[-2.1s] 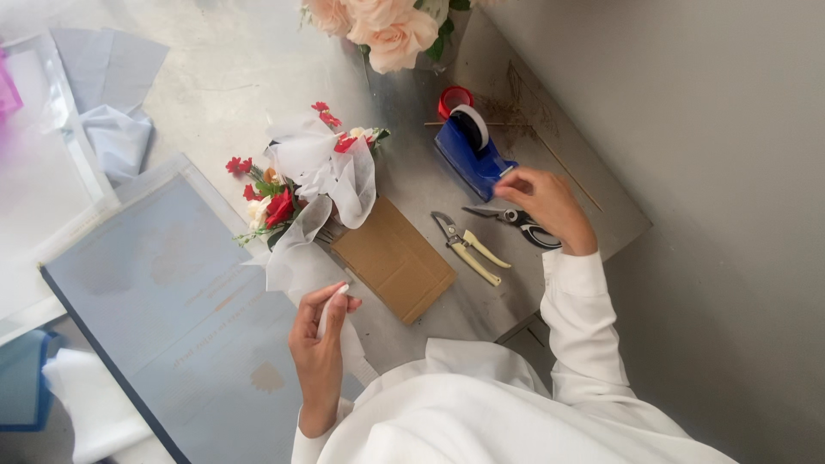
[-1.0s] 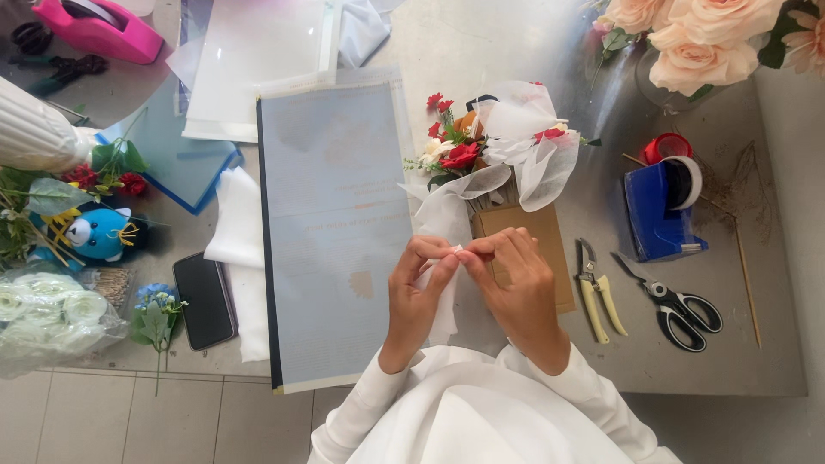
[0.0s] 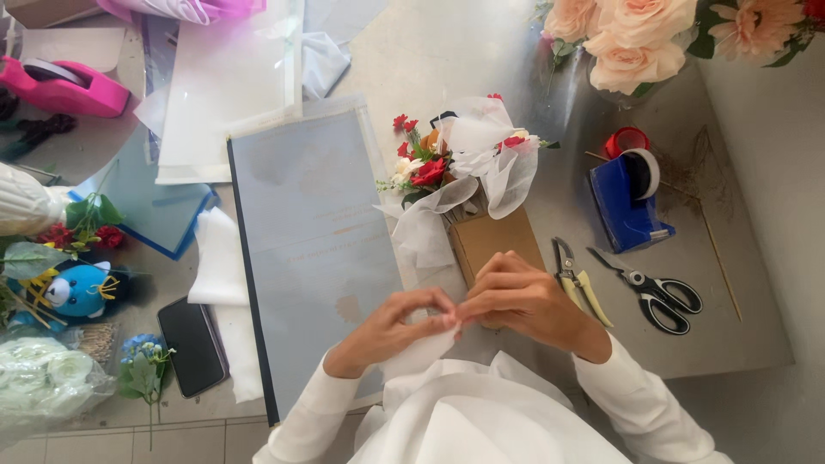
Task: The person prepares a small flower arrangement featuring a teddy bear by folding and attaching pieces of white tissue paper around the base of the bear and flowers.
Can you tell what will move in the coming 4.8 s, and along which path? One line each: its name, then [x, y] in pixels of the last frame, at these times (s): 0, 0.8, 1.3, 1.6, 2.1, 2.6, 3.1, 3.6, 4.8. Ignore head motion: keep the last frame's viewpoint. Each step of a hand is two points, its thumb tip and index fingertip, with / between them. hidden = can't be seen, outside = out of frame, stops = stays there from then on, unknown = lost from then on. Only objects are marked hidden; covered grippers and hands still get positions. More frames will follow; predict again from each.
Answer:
folded white tissue piece: [423, 345] [431, 353] [459, 322] [447, 346] [452, 323] [452, 375] [465, 360] [479, 363] [412, 296]
left hand: [454, 316]/[461, 317] [466, 312]/[471, 312] [482, 315]/[475, 294] [467, 308]/[469, 308] [479, 308]/[470, 292] [479, 333]/[485, 346] [501, 350]/[487, 324] [488, 337]/[483, 330] [410, 280]/[394, 270]
right hand: [465, 310]/[457, 312] [476, 311]/[475, 311] [480, 299]/[484, 297] [480, 304]/[476, 303] [483, 295]/[488, 290] [481, 339]/[475, 334] [490, 322]/[507, 323] [484, 317]/[495, 318] [405, 266]/[398, 245]

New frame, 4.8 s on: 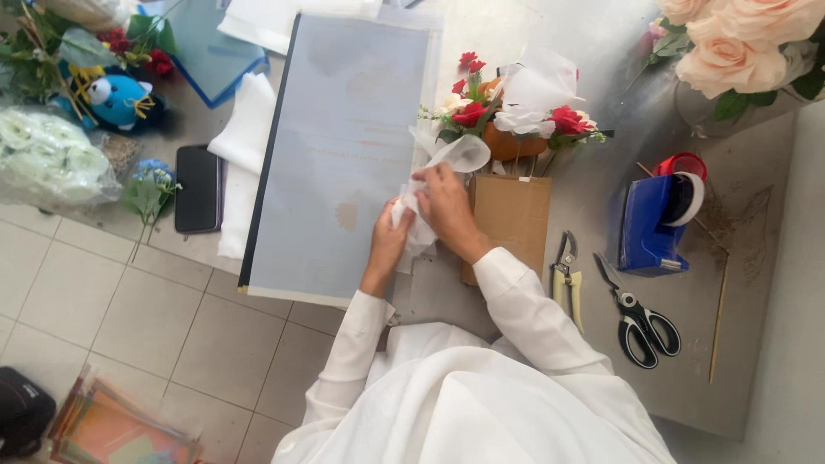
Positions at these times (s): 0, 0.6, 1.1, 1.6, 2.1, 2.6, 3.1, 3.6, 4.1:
folded white tissue piece: [410, 226] [346, 222] [348, 230] [499, 259] [533, 244] [489, 195] [548, 162] [533, 139] [520, 142]
folded white tissue piece: [539, 84] [538, 82] [404, 170] hidden hidden hidden hidden hidden hidden
left hand: [414, 208]/[404, 196] [324, 195]/[316, 184] [310, 210]/[317, 205] [473, 239]/[468, 236] [484, 221]/[483, 216] [476, 230]/[486, 233] [486, 219]/[509, 226] [513, 163]/[525, 141] [512, 206]/[519, 184]
right hand: [415, 195]/[417, 171] [529, 97]/[561, 55] [407, 174]/[417, 150] [475, 321]/[467, 319] [502, 235]/[515, 226] [497, 238]/[510, 218] [523, 201]/[522, 211] [520, 170]/[530, 179] [519, 171]/[530, 178]

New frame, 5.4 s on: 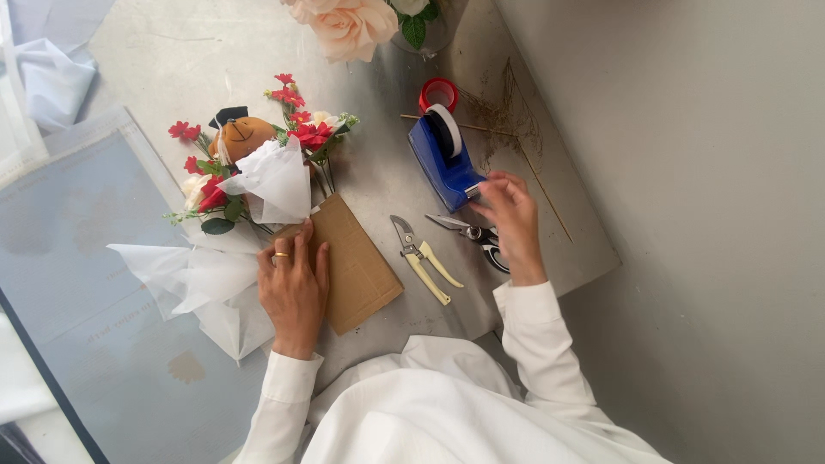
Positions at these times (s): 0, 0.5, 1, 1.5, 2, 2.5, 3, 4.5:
folded white tissue piece: [278, 184] [278, 183] [268, 188] [268, 193] stops
blue tape dispenser: [445, 160] [445, 160] [449, 168] [440, 177] stops
left hand: [322, 243]/[308, 227] [308, 237]/[304, 232] [292, 233]/[294, 230] [289, 235]/[296, 231] [283, 237]/[293, 232] [294, 246]/[288, 240] [311, 247]/[301, 235] [240, 354]/[235, 356]
right hand: [480, 183]/[480, 188] [487, 201]/[494, 202] [503, 196]/[508, 196] [382, 224]/[371, 191] [305, 221]/[298, 195] [305, 221]/[298, 186] [305, 220]/[308, 196] [326, 322]/[332, 314]

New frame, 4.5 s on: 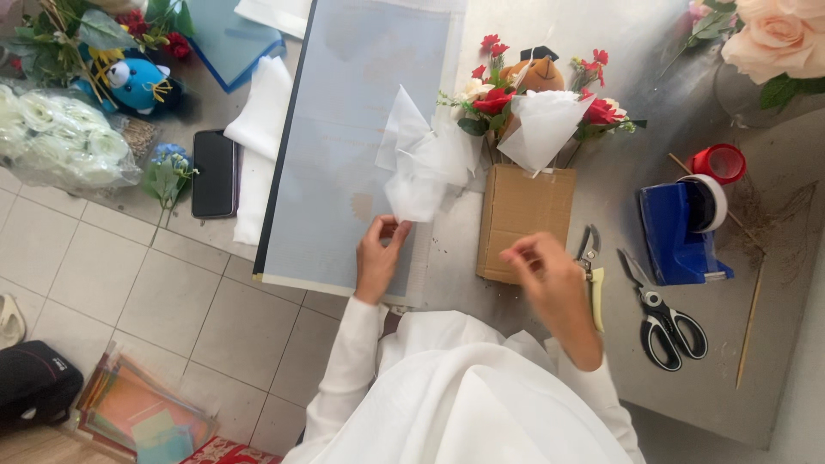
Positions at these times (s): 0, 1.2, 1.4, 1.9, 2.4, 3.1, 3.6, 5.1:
folded white tissue piece: [415, 193] [611, 145] [581, 135] [577, 133] [573, 132] [575, 134] [572, 135] [548, 128]
left hand: [410, 226]/[402, 225] [551, 180]/[558, 163] [542, 192]/[551, 184] [549, 173]/[561, 171] [548, 185]/[564, 178] [561, 192]/[568, 185] [559, 190]/[566, 185] [540, 202]/[547, 185]
right hand: [506, 255]/[512, 254] [576, 175]/[598, 169] [554, 175]/[578, 173] [551, 177]/[561, 173] [560, 195]/[559, 176] [727, 256]/[722, 256] [729, 297]/[724, 301] [551, 172]/[570, 146]

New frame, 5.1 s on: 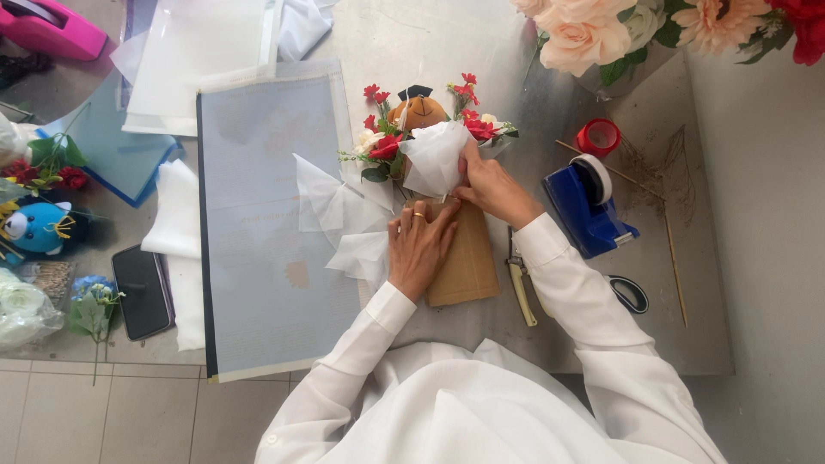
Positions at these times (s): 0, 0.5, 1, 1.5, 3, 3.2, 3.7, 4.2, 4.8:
folded white tissue piece: [360, 255] [360, 255] [360, 255] [360, 255] [422, 163] [424, 161] [426, 165] stops
left hand: [454, 222]/[456, 205] [454, 220]/[452, 196] [448, 222]/[442, 198] [329, 284]/[319, 270] [417, 215]/[417, 200] [418, 217]/[425, 195] [432, 217]/[435, 209] [430, 217]/[431, 206] [430, 218]/[428, 210]
right hand: [455, 193]/[462, 166] [457, 192]/[470, 164] [465, 186]/[484, 195] [397, 230]/[394, 230] [431, 196]/[441, 191] [434, 200]/[439, 197] [506, 212]/[504, 196] [634, 223]/[632, 222] [634, 259]/[640, 260]

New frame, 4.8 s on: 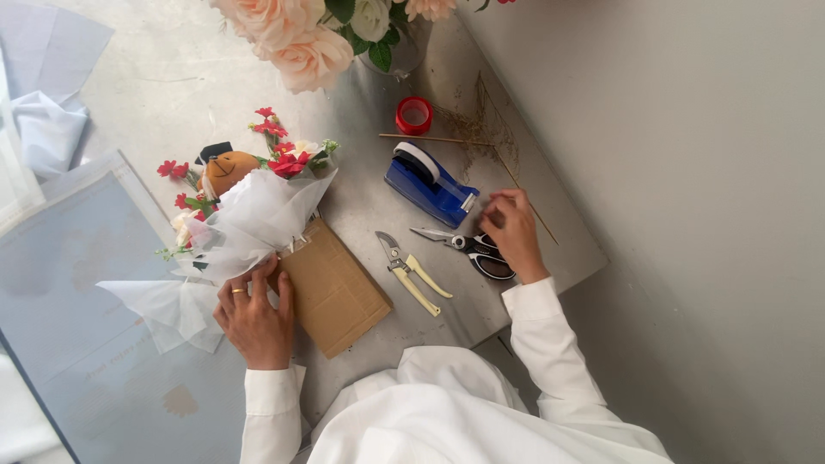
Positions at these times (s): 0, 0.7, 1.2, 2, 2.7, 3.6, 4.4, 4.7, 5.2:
folded white tissue piece: [242, 232] [231, 238] [235, 237] [241, 238] [228, 249] [240, 246] stops
folded white tissue piece: [168, 311] [168, 311] [168, 311] [168, 311] [168, 311] [169, 337] [120, 409] [170, 402] [224, 416]
left hand: [279, 274]/[273, 268] [278, 280]/[257, 269] [288, 276]/[262, 270] [275, 283]/[267, 283] [277, 294]/[274, 290] [251, 371]/[258, 355] [103, 423]/[95, 420] [149, 419]/[142, 411] [259, 377]/[266, 343]
right hand: [479, 216]/[485, 215] [264, 264]/[248, 239] [267, 257]/[253, 235] [282, 248]/[275, 229] [202, 272]/[209, 254] [168, 292]/[175, 289] [228, 337]/[213, 321] [225, 395]/[226, 385] [290, 384]/[300, 388]

